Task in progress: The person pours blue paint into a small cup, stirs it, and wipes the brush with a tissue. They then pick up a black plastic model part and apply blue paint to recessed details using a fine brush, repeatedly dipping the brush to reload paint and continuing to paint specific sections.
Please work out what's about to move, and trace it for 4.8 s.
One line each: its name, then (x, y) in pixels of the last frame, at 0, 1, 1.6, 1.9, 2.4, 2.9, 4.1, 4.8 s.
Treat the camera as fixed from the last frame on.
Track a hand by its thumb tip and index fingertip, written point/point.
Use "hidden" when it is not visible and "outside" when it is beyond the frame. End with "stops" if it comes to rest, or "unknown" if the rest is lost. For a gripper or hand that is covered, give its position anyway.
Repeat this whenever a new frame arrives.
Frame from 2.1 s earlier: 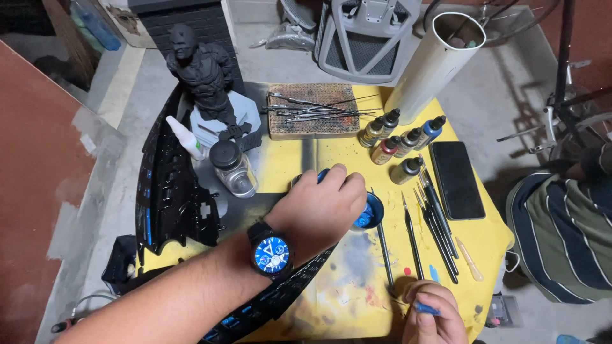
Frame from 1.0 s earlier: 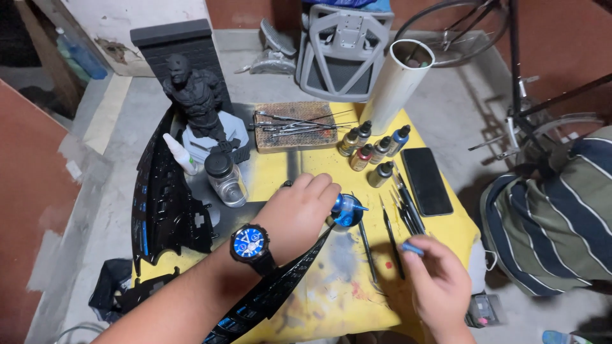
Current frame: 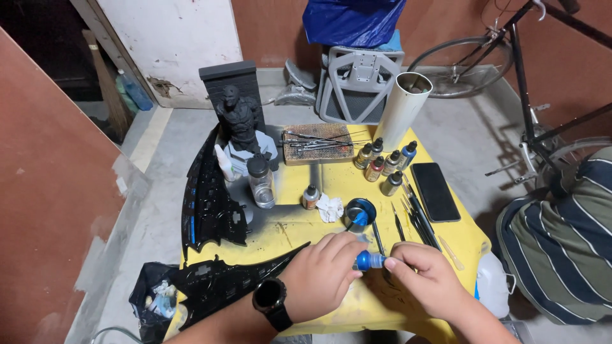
blue paint dropper bottle: (361, 260) (337, 174) stops
small blue bottle cap: (384, 261) hidden (338, 157) stops
small dark paint mixing cup: (360, 214) (360, 214) (360, 214) (360, 211) (382, 253) (383, 282) stops
dark green-handled paintbrush: (377, 237) (377, 237) (375, 230) (374, 226) (419, 264) (473, 323) (432, 306) (430, 310)
left hand: (357, 273)/(364, 246) (307, 343)/(315, 338) (343, 250)/(339, 215) (364, 234)/(354, 186) (380, 272)/(389, 228) (386, 297)/(384, 264) (387, 293)/(388, 264) (388, 291)/(391, 266)
right hand: (388, 260)/(404, 279) (337, 159)/(342, 166) (391, 212)/(399, 199) (378, 251)/(386, 241) (430, 273)/(414, 258) (477, 329)/(470, 319) (424, 302)/(418, 294) (422, 307)/(414, 304)

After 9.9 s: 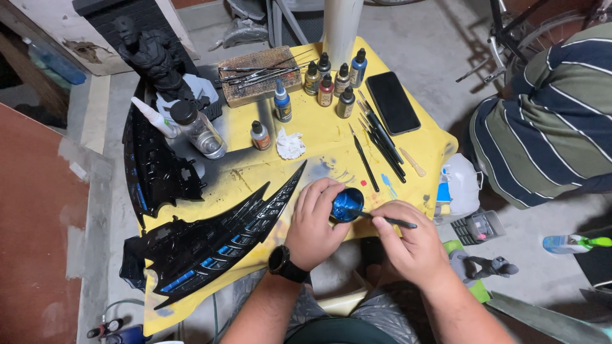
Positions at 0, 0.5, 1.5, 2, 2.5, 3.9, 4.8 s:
dark green-handled paintbrush: (387, 220) (382, 218) (386, 217) (397, 217) (393, 219) (418, 212) (424, 196)
left hand: (344, 210)/(343, 187) (344, 216)/(345, 188) (339, 218)/(341, 190) stops
right hand: (379, 217)/(371, 215) (374, 218)/(372, 215) (375, 217)/(374, 215) (399, 217)/(394, 214) (395, 218)/(390, 216) (429, 215)/(426, 213) (440, 189)/(435, 194)

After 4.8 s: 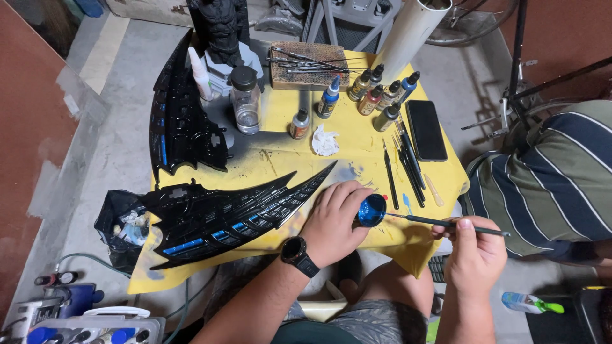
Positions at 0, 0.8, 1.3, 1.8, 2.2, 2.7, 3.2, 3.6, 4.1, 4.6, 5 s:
small dark paint mixing cup: (370, 210) (375, 199) stops
dark green-handled paintbrush: (447, 224) (478, 221) (478, 220) (486, 248) (426, 240) (420, 247) (411, 242) (424, 247) (421, 252) (410, 257) (413, 255)
crumpled white tissue: (324, 140) (324, 140) (346, 154) (376, 173) (382, 199) (379, 203) (389, 217) (397, 221) (386, 217) (385, 227) (393, 231)
left hand: (361, 224)/(371, 192) (386, 227)/(365, 174) (322, 144)/(326, 151) (372, 178)/(377, 166) (379, 205)/(382, 181) (381, 211)/(376, 200) (395, 226)/(392, 215) (402, 231)/(399, 221) (388, 225)/(390, 213) (389, 233)/(391, 225) (396, 236)/(396, 226)
right hand: (466, 220)/(459, 224) (503, 228)/(496, 225) (502, 226)/(494, 223) (506, 267)/(508, 256) (448, 261)/(447, 251) (431, 263)/(434, 255) (432, 262)/(425, 257) (428, 266)/(433, 257) (437, 280)/(436, 273) (423, 277)/(422, 276) (426, 274)/(425, 269)

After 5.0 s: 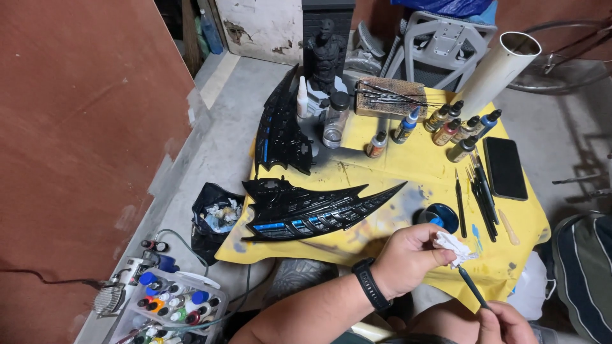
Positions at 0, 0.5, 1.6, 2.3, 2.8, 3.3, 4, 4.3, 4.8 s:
dark green-handled paintbrush: (472, 287) (471, 288) (450, 170) (439, 176) stops
crumpled white tissue: (453, 248) (452, 251) hidden (408, 159) stops
left hand: (456, 255)/(456, 245) (456, 257)/(457, 245) (410, 156)/(413, 159) (418, 231)/(419, 200) (441, 239)/(431, 189) (439, 236)/(429, 190) stops
right hand: (485, 307)/(485, 303) (488, 308)/(485, 304) (464, 191)/(465, 189) (511, 211)/(505, 211) (485, 191)/(480, 191) (477, 186)/(475, 188) (476, 187)/(479, 193) (477, 187)/(479, 195) (496, 186)/(495, 196)

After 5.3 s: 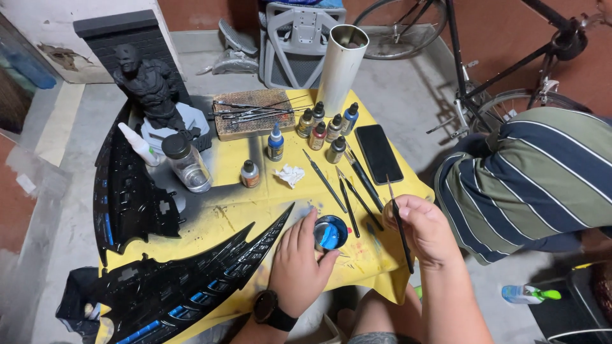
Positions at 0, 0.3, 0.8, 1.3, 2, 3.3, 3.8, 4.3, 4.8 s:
fine black paintbrush with pale tip: (400, 227) (380, 218) (378, 204) (416, 244) (402, 228) (395, 223) (395, 221) (413, 259) (378, 297)
slim black detail paintbrush: (348, 204) (348, 204) (360, 190) (362, 196) stops
black wing-shaped model part with blue details: (182, 287) (182, 287) (182, 287) (182, 287) (182, 287) (182, 287) (182, 287) (197, 280) (194, 278)
left hand: (336, 252)/(315, 212) (337, 253)/(314, 212) (337, 253)/(314, 213) (329, 254)/(320, 218) (342, 256)/(314, 209) (332, 264)/(304, 228) outside (74, 308)/(73, 294) (85, 294)/(86, 305)
right hand: (398, 210)/(391, 218) (377, 192)/(370, 201) (380, 184)/(372, 190) (417, 236)/(413, 224) (395, 221)/(391, 213) (396, 221)/(389, 220) (405, 220)/(398, 218) (402, 255)/(403, 245) (370, 303)/(364, 290)

